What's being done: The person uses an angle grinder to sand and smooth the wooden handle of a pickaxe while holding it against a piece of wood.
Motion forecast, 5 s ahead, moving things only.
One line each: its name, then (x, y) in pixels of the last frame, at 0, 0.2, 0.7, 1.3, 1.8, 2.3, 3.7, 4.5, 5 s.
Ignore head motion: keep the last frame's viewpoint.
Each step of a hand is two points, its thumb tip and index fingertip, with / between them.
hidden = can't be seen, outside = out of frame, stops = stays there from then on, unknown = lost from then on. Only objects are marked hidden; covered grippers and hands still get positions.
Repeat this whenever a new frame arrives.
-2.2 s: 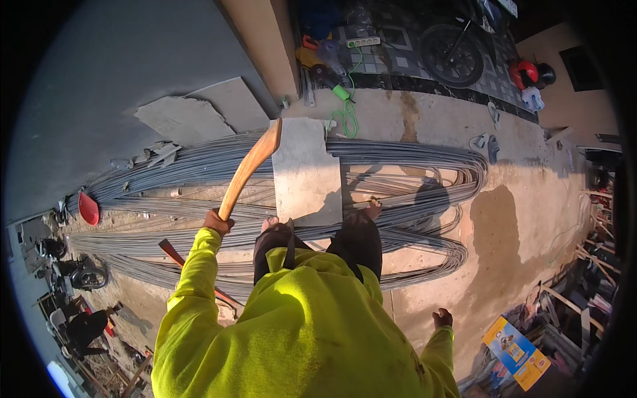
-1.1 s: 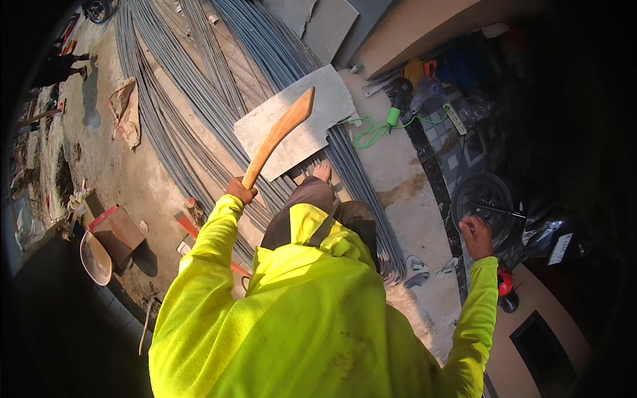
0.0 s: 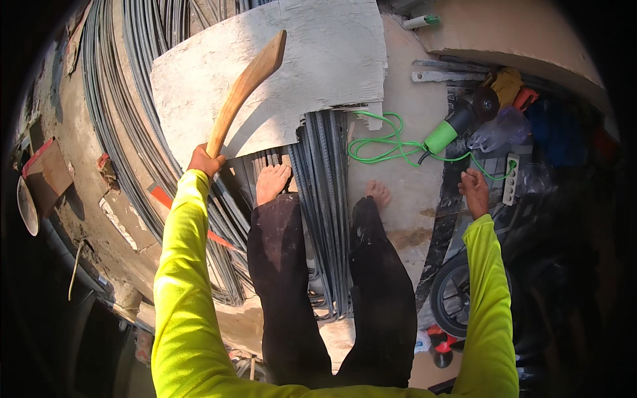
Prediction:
pickaxe with wooden handle and orange head: (213, 147) (204, 143) (177, 134) (172, 187) (172, 187) (172, 187) (215, 159) stops
green and black corded angle grinder: (458, 121) (458, 121) (456, 142) (530, 235) (392, 237) (375, 137) (333, 59) (332, 56) (329, 55)
left hand: (221, 159)/(217, 153) (211, 153)/(202, 148) (207, 142)/(164, 135) (492, 321)/(483, 244) (417, 325)/(391, 273) (276, 204)/(239, 164) (256, 91)/(241, 88) stops
right hand: (462, 173)/(465, 169) (451, 124)/(465, 127) (446, 150)/(451, 143) (488, 295)/(503, 192) (411, 263)/(377, 206) (361, 165)/(367, 114) (332, 80)/(338, 59) (332, 78)/(339, 58) (329, 76)/(335, 57)

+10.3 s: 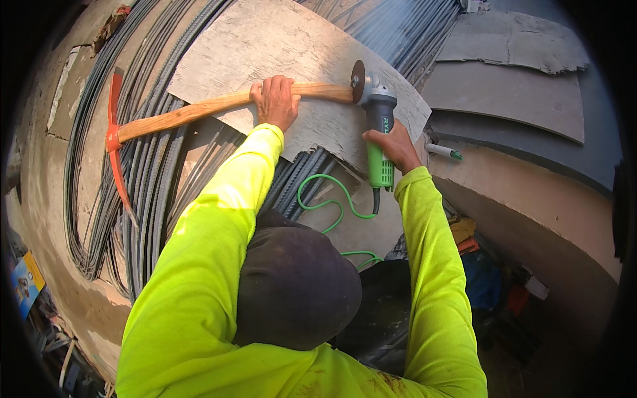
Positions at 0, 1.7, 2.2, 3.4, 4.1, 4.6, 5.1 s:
green and black corded angle grinder: (379, 123) (377, 130) (376, 129) (374, 145) (379, 137) (368, 160) (370, 157)
left hand: (297, 96)/(292, 80) (296, 97)/(292, 81) (295, 98)/(291, 81) (294, 99)/(291, 84) (293, 96)/(289, 79) (283, 91)/(281, 71) (284, 95)/(281, 74)
right hand: (366, 134)/(377, 128) (363, 141)/(374, 133) (362, 141)/(373, 132) (359, 160)/(374, 147) (365, 150)/(377, 142) (354, 175)/(371, 161) (354, 173)/(371, 158)

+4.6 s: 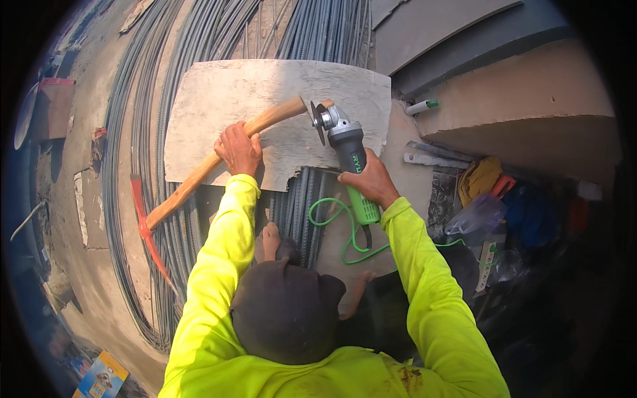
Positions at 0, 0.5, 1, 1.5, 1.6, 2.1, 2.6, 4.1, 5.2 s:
pickaxe with wooden handle and orange head: (211, 162) (210, 166) (206, 167) (206, 168) (205, 171) (209, 172) (207, 167) (192, 167) (200, 172)
green and black corded angle grinder: (351, 156) (348, 153) (351, 150) (362, 145) (364, 142) (375, 138) (367, 141) (332, 140) (372, 125)
left hand: (255, 136)/(243, 122) (256, 140)/(243, 125) (254, 138)/(239, 123) (253, 141)/(240, 125) (254, 142)/(241, 127) (261, 146)/(246, 130) (254, 141)/(242, 125) (232, 137)/(217, 122) (246, 145)/(233, 130)
right hand: (343, 176)/(356, 155) (340, 174)/(353, 153) (345, 175)/(355, 150) (358, 172)/(367, 139) (362, 169)/(370, 135) (377, 162)/(379, 123) (374, 169)/(381, 127) (324, 166)/(341, 128) (377, 154)/(372, 109)

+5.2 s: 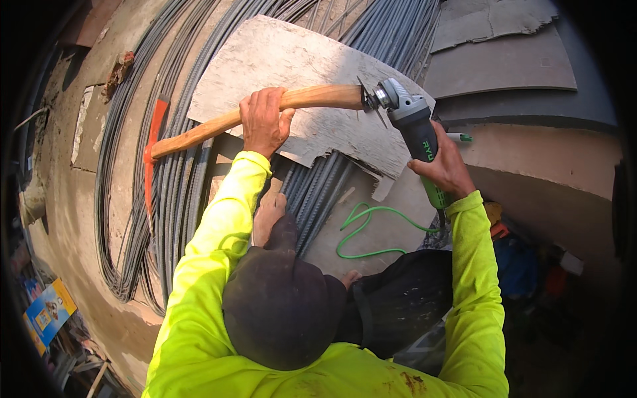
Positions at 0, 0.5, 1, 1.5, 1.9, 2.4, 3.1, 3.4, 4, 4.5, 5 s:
green and black corded angle grinder: (418, 135) (403, 139) (384, 137) (373, 139) (365, 151) (364, 164) (381, 166) (394, 165) (415, 158) (417, 152) (415, 152)
left hand: (290, 109)/(284, 89) (288, 102)/(282, 82) (277, 92)/(269, 72) (276, 96)/(270, 75) (279, 97)/(271, 77) (284, 100)/(277, 81) (288, 105)/(281, 87) (290, 112)/(283, 91) (292, 120)/(287, 99) stops
right hand: (414, 162)/(422, 122) (397, 168)/(424, 132) (370, 158)/(405, 131) (350, 160)/(387, 134) (342, 175)/(362, 154) (342, 183)/(358, 167) (365, 184)/(372, 173) (383, 187)/(390, 172) (409, 186)/(417, 154) (415, 183)/(430, 142) (418, 180)/(436, 141)

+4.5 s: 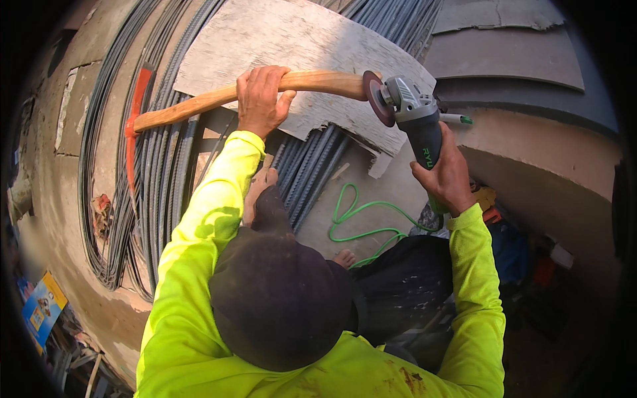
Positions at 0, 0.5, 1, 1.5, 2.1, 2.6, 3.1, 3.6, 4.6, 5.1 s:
pickaxe with wooden handle and orange head: (229, 94) (230, 92) (231, 90) (222, 89) (224, 88) (227, 87) (232, 87) (234, 89) (199, 60) (189, 63)
green and black corded angle grinder: (421, 129) (418, 130) (420, 108) (416, 111) (402, 132) (395, 146) (383, 151) (373, 151) (403, 111) (384, 59)
left hand: (292, 91)/(288, 69) (289, 90)/(286, 68) (286, 88)/(282, 67) (279, 82)/(275, 60) (278, 82)/(272, 60) (279, 80)/(275, 58) (284, 81)/(282, 62) (291, 86)/(287, 67) (250, 34)/(236, 30) (241, 35)/(223, 34)
right hand: (418, 162)/(435, 121) (419, 159)/(441, 120) (420, 141)/(442, 106) (417, 143)/(443, 104) (396, 162)/(401, 129) (384, 172)/(386, 152) (368, 167)/(371, 157) (359, 159)/(360, 157) (371, 130)/(406, 108) (348, 75)/(388, 54)

